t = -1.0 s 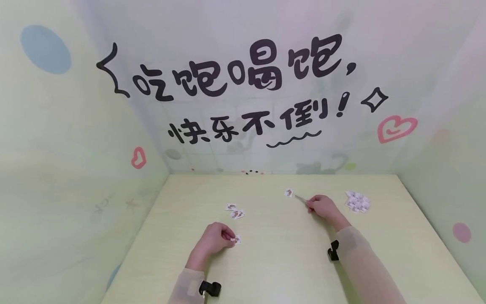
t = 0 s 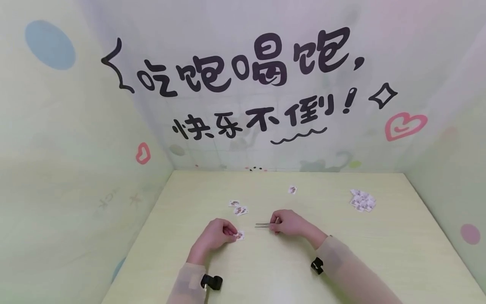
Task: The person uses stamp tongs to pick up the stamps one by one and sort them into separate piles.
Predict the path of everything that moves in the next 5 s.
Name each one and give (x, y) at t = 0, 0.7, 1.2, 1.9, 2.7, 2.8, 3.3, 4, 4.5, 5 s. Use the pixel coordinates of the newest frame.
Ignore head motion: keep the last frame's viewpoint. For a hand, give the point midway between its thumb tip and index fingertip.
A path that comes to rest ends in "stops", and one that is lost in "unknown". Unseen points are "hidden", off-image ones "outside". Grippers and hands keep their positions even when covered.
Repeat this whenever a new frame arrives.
metal stamp tongs: (264, 225) (250, 231) (251, 236) (252, 234) (253, 237) (253, 237) (253, 237) (281, 238) stops
white stamp with red print: (239, 235) (239, 236) (239, 236) (240, 236) (241, 236) (241, 236) (241, 235) (268, 242) (272, 240) (272, 238)
left hand: (229, 236) (228, 236) (228, 236) (229, 236) (229, 236) (229, 236) (229, 236) (252, 232) (263, 239) (264, 238)
right hand: (263, 227) (249, 231) (251, 236) (251, 236) (250, 239) (251, 239) (251, 239) (281, 236) (285, 234) (283, 238)

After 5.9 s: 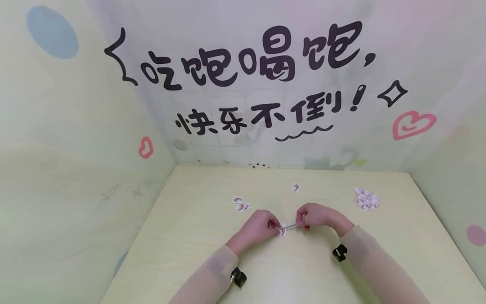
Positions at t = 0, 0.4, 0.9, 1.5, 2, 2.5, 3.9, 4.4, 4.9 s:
left hand: (271, 229) (273, 229) (272, 229) (273, 228) (273, 229) (273, 228) (236, 209) stops

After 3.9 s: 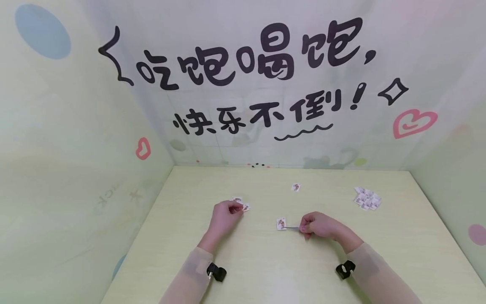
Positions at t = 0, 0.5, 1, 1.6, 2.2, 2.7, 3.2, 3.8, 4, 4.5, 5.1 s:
metal stamp tongs: (295, 227) (296, 226) (295, 225) (298, 223) (306, 209) (310, 201) (309, 198) (310, 199) (311, 200) (311, 202) (306, 203)
white stamp with red print: (281, 224) (282, 222) (282, 221) (285, 218) (295, 203) (301, 191) stops
right hand: (292, 231) (292, 228) (292, 228) (295, 225) (303, 214) (305, 204) (303, 202) (304, 203) (305, 205) (306, 207) (300, 208)

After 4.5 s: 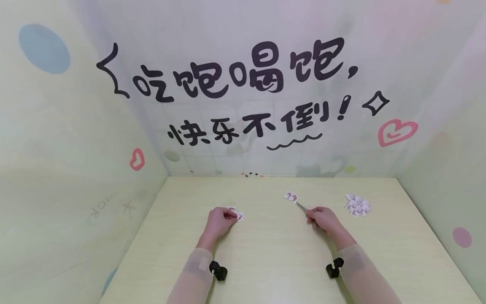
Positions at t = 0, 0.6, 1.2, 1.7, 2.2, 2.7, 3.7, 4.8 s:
metal stamp tongs: (304, 209) (299, 210) (255, 215) (251, 215) (251, 217) (248, 215) (246, 215) (245, 218)
right hand: (298, 214) (293, 215) (253, 218) (248, 219) (249, 221) (245, 218) (243, 218) (241, 221)

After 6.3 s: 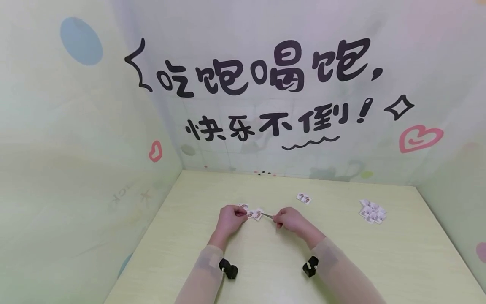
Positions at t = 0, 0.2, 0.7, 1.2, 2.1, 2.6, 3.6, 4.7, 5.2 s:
metal stamp tongs: (269, 216) (276, 220) (294, 232) (293, 231) (293, 236) (294, 237) (295, 238) (297, 237) (305, 229)
white stamp with red print: (257, 215) (264, 219) (280, 233) (279, 232) (282, 234) (283, 233) (283, 234) (283, 231) (290, 225)
left hand: (239, 215) (240, 214) (265, 228) (269, 233) (272, 232) (274, 234) (274, 233) (268, 226) (246, 217)
right hand: (266, 220) (274, 224) (291, 235) (290, 233) (290, 235) (292, 238) (293, 241) (294, 239) (302, 232)

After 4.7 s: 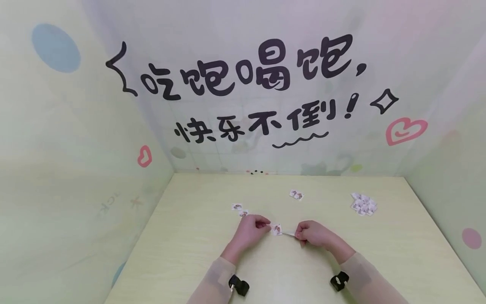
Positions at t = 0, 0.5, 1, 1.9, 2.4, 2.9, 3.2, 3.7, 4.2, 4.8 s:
metal stamp tongs: (290, 235) (298, 226) (303, 221) (313, 209) (314, 205) (314, 206) (317, 208) (315, 209) (291, 214) (257, 215)
white stamp with red print: (276, 230) (283, 222) (290, 216) (300, 200) stops
left hand: (262, 225) (240, 218) (235, 217) stops
right hand: (288, 237) (295, 229) (301, 225) (309, 214) (309, 210) (310, 212) (312, 214) (311, 215) (288, 218) (253, 219)

